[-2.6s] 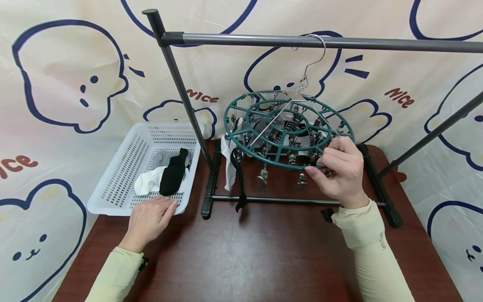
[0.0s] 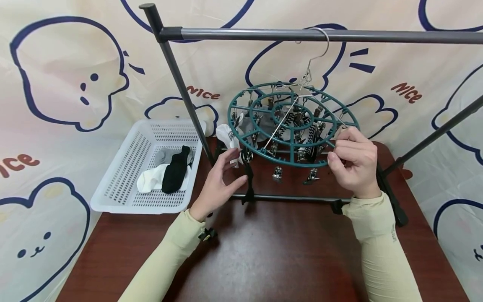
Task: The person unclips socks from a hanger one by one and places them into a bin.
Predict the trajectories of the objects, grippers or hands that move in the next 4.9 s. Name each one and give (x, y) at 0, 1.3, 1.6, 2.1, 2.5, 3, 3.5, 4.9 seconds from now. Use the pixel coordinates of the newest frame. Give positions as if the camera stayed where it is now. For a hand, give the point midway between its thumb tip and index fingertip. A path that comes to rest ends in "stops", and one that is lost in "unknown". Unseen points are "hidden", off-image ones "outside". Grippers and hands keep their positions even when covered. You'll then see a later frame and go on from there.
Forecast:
black sock: (248, 178) (245, 183) (242, 180) (236, 174) (230, 171) (229, 174) (235, 180) (237, 182)
left hand: (238, 163) (238, 176) (234, 173) (229, 166) (229, 169) (230, 170) (233, 173) (234, 174)
right hand: (332, 159) (312, 152) (303, 161) (252, 206) (219, 187) (233, 158) (234, 150) (226, 155)

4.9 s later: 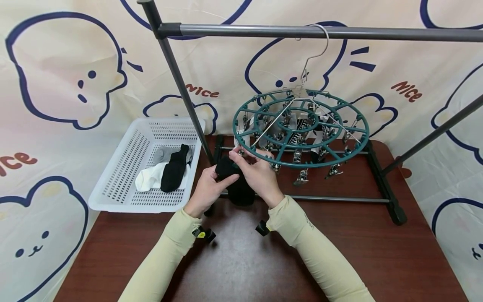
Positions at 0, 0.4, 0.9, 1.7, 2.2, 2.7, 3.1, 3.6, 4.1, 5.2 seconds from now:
black sock: (236, 181) (237, 183) (236, 188) (183, 172) (159, 168) (147, 168) (145, 169) (145, 166) (148, 167) (151, 169)
left hand: (233, 173) (234, 174) (235, 181) (178, 162) (149, 156) (142, 157) (139, 152) (141, 145) (138, 147) (149, 158)

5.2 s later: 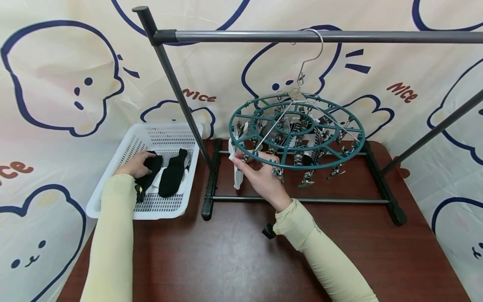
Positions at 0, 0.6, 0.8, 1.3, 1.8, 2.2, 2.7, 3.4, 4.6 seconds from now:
round teal clip hanger: (297, 128) (296, 129) (297, 129) (296, 128) (297, 129) (297, 129) (297, 128) (295, 130) (286, 127)
left hand: (147, 164) (150, 164) (150, 163) (152, 158) (161, 160) (164, 186) (159, 210) stops
right hand: (229, 159) (229, 159) (229, 159) (228, 159) (227, 159) (227, 159) (227, 159) (293, 182) (316, 162)

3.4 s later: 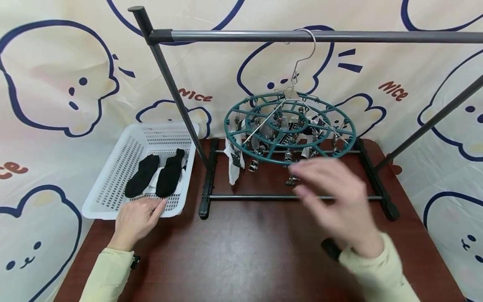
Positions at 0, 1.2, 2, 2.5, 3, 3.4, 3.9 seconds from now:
round teal clip hanger: (290, 127) (281, 125) (281, 125) (280, 121) (276, 120) (279, 118) (282, 119)
right hand: (288, 178) (311, 159) (329, 148) (326, 147) (311, 157) (304, 161) (317, 158)

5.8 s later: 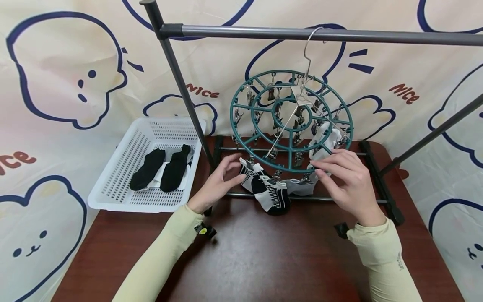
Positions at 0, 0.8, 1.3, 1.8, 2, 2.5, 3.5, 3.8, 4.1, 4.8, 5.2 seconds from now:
black-and-white checkered sock: (251, 176) (250, 179) (249, 181) (247, 180) (248, 179) (247, 182) (247, 183) (247, 185) (248, 190) (211, 173) (166, 145)
left hand: (239, 166) (239, 189) (244, 187) (245, 183) (245, 184) (244, 183) (246, 184) (247, 186) (241, 194) (199, 180) (162, 135)
right hand: (310, 168) (309, 167) (274, 183) (249, 174) (244, 168) (242, 156) (242, 165) (243, 165) (244, 165) (246, 163) (248, 164)

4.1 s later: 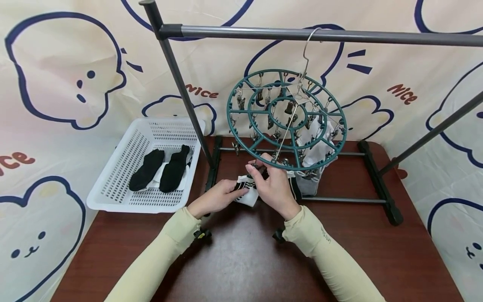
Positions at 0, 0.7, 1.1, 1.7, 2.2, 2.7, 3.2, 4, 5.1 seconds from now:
black-and-white checkered sock: (247, 190) (210, 174) (165, 145) (161, 137) (159, 133) (162, 133) (172, 141) (174, 153) (176, 157)
left hand: (240, 194) (198, 180) (161, 136) (152, 121) (146, 116) (149, 120) (159, 131) (155, 145) (159, 158)

